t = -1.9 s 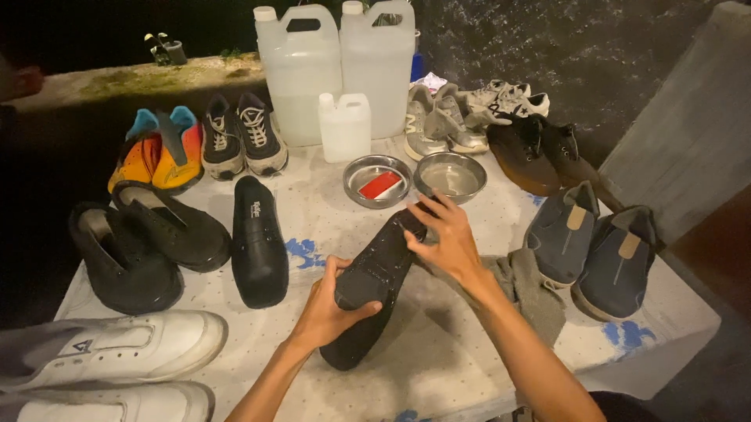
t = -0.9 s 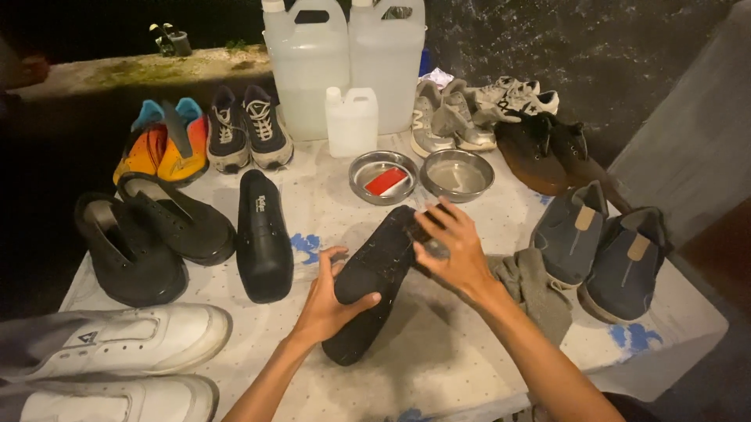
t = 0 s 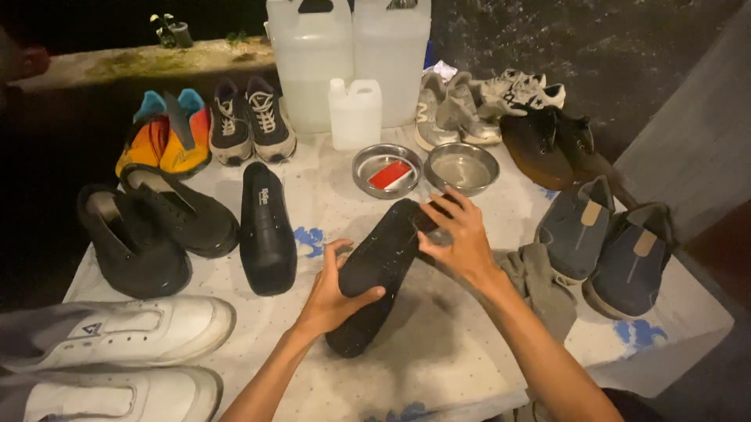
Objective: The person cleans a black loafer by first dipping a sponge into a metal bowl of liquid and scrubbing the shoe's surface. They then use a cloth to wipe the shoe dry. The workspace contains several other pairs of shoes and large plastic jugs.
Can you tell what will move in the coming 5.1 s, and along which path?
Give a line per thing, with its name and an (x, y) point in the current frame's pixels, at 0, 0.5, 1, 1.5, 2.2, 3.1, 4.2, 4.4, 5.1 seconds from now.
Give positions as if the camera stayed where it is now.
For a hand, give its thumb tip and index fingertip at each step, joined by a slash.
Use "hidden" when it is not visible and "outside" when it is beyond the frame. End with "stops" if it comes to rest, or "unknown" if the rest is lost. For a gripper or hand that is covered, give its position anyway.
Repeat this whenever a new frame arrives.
small dark scrubbing brush: (432, 220) (424, 237) (430, 222) (413, 249) (412, 220) (422, 210) (437, 234) (450, 209) (417, 246)
right hand: (419, 232)/(420, 206) (412, 257)/(409, 223) (415, 233)/(415, 207) (398, 263)/(392, 235) (398, 234)/(397, 207) (416, 215)/(413, 195) (427, 250)/(418, 217) (437, 227)/(437, 196) (409, 265)/(400, 234)

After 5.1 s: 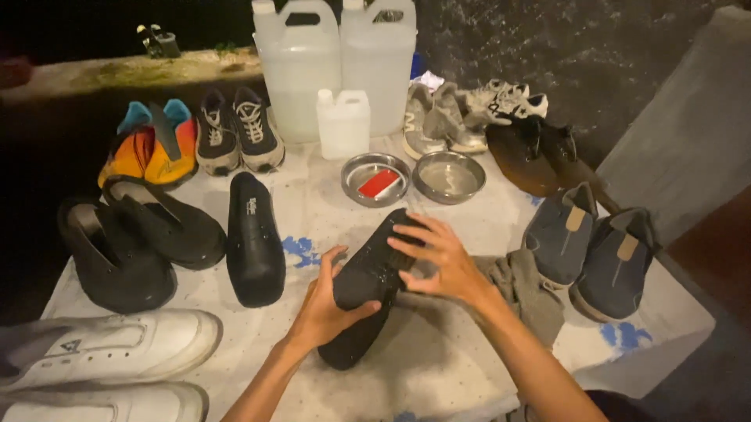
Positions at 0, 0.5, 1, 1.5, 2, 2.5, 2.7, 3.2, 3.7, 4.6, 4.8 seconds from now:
small dark scrubbing brush: (406, 254) (425, 217) (423, 204) (408, 215) (405, 224) (408, 245) (418, 232) (410, 256) (400, 273) (407, 265) (408, 260)
right hand: (399, 273)/(389, 243) (418, 218)/(417, 200) (419, 204)/(412, 189) (400, 228)/(398, 195) (393, 237)/(390, 209) (396, 262)/(393, 232) (405, 242)/(405, 217) (399, 275)/(396, 242) (394, 286)/(388, 259) (397, 278)/(392, 250) (398, 274)/(392, 245)

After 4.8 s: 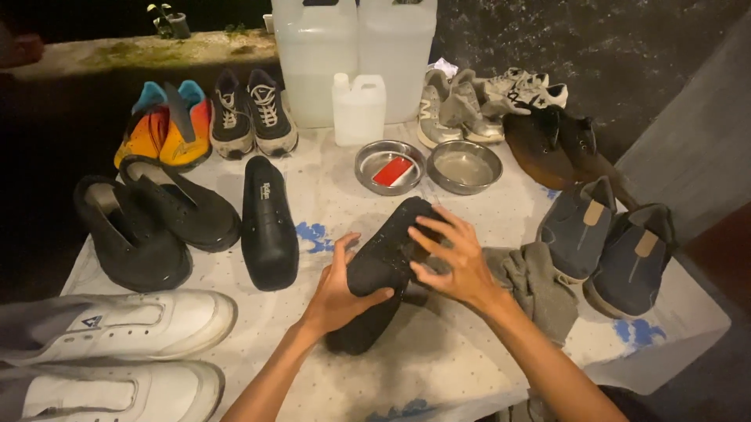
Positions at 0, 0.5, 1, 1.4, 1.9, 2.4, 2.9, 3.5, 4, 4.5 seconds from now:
small dark scrubbing brush: (424, 249) (417, 262) (397, 247) (406, 226) (399, 248) (408, 234) (413, 227) (414, 227) (403, 240) (404, 250)
left hand: (396, 294)/(361, 236) (397, 295)/(362, 237) (393, 293)/(359, 233) (397, 295)/(359, 231) (395, 294)/(355, 230) (396, 296)/(363, 263) (400, 299)/(366, 266) (401, 297)/(369, 265) (398, 297)/(364, 268) (396, 295)/(363, 266)
right hand: (412, 262)/(408, 233) (407, 276)/(397, 244) (381, 262)/(374, 234) (392, 239)/(391, 211) (381, 260)/(377, 234) (391, 248)/(391, 220) (394, 241)/(396, 213) (399, 238)/(400, 210) (387, 259)/(382, 227) (391, 270)/(385, 239)

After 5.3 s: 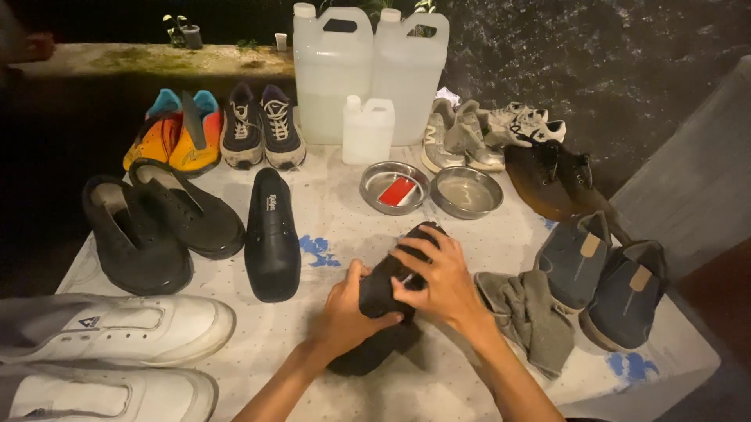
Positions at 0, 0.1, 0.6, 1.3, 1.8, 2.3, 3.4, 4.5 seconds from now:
small dark scrubbing brush: (413, 265) (418, 258) (419, 257) (412, 265) (426, 252) (420, 259) (430, 283) (425, 283)
right hand: (394, 279)/(394, 256) (400, 270)/(402, 247) (402, 271)/(407, 246) (392, 283)/(394, 249) (409, 265)/(415, 239) (401, 277)/(406, 246) (415, 301)/(411, 277) (409, 308)/(405, 281)

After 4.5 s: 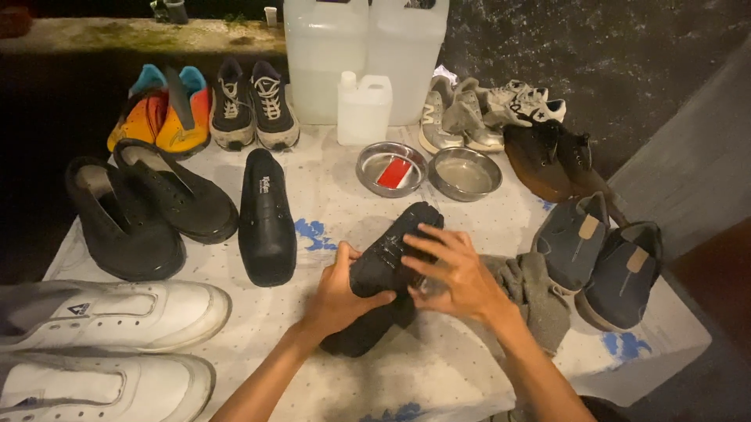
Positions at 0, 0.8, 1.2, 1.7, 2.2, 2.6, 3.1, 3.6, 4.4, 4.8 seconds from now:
small dark scrubbing brush: (422, 266) (432, 218) (409, 245) (422, 217) (392, 155) (380, 164) stops
grey cloth: (532, 298) (532, 298) (532, 298) (532, 298) (532, 298) (532, 298) (532, 298) (515, 287) (394, 258) (403, 237)
left hand: (397, 299)/(362, 265) (395, 293)/(361, 264) (395, 293)/(361, 264) (393, 294)/(359, 264) (396, 299)/(362, 268) (395, 297)/(363, 265) (393, 300)/(360, 267) (385, 285)/(363, 244) (392, 297)/(362, 224) (388, 297)/(359, 225)
right hand: (407, 291)/(403, 264) (414, 229)/(418, 203) (394, 263)/(391, 226) (407, 228)/(417, 195) (378, 169)/(382, 142) (374, 183)/(367, 158) (452, 215)/(456, 195) (512, 288)/(509, 273) (385, 277)/(387, 270) (389, 254)/(388, 244)

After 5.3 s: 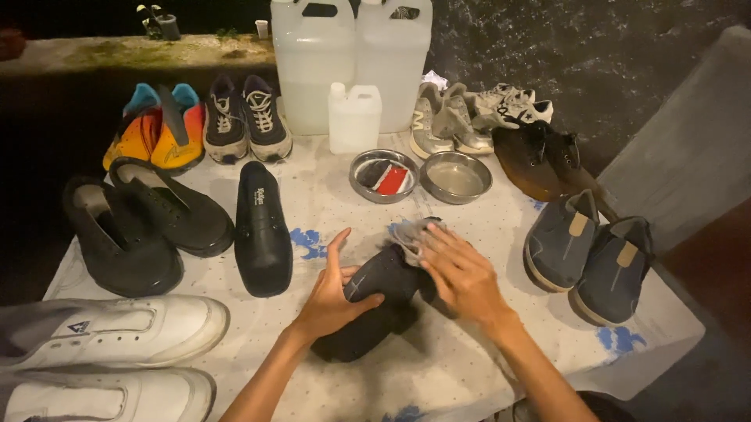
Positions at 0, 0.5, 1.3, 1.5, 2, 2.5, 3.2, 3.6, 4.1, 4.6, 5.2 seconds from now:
grey cloth: (418, 245) (408, 243) (401, 255) (408, 271) (397, 262) (434, 278) (429, 252) (425, 250) (457, 255) (445, 269) (472, 263)
right hand: (419, 261)/(415, 253) (409, 254)/(404, 247) (376, 277)/(380, 247) (415, 294)/(397, 273) (394, 267)/(383, 253) (427, 264)/(410, 244) (400, 274)/(397, 260) (417, 259)/(405, 256) (449, 248)/(437, 244) (428, 281)/(420, 283) (460, 243)/(460, 240)

